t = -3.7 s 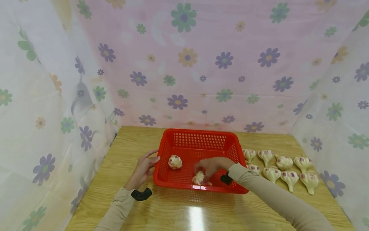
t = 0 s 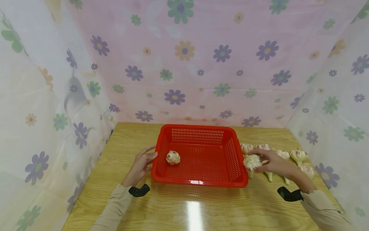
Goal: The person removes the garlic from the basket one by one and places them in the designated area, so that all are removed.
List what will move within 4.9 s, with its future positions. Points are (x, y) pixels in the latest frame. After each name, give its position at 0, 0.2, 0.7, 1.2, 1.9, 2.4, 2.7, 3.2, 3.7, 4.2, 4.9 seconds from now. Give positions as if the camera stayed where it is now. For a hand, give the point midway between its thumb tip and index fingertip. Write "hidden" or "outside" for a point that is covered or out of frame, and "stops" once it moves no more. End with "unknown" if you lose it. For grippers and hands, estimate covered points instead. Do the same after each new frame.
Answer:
white and purple garlic bulb: (253, 162) (254, 163) (253, 167) (252, 173) (251, 179) stops
right hand: (255, 162) (255, 162) (254, 166) (251, 174) (249, 180) (251, 179) (250, 178) (252, 169) (244, 154) (225, 151) (204, 151)

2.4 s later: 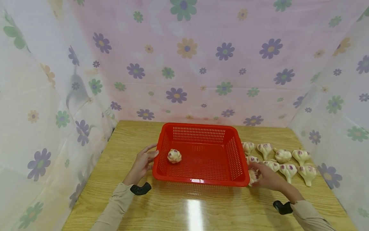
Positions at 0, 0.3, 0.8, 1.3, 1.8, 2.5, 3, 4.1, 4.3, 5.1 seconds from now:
white and purple garlic bulb: (174, 156) (174, 156) (174, 156) (174, 156) (174, 156) (174, 156) (174, 156) (172, 160) (173, 165) (173, 169)
right hand: (252, 179) (252, 177) (254, 168) (246, 154) (227, 150) (206, 150) (195, 153) (177, 159) (178, 164) (177, 167)

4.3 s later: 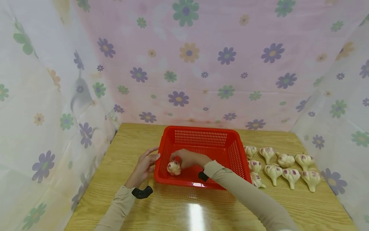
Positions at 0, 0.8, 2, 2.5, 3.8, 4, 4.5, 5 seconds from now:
white and purple garlic bulb: (174, 168) (174, 172) (186, 174) (190, 174) (200, 171) (203, 169) (212, 165) (228, 162)
right hand: (179, 167) (178, 170) (188, 175) (193, 177) (202, 172) (204, 170) (214, 166) (230, 162)

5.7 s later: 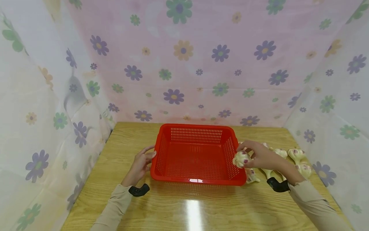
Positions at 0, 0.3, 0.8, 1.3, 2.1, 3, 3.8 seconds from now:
white and purple garlic bulb: (242, 159) (249, 160) (258, 165) (266, 172) (270, 180) stops
right hand: (243, 160) (250, 161) (259, 163) (267, 171) (271, 179) (272, 181) (275, 180)

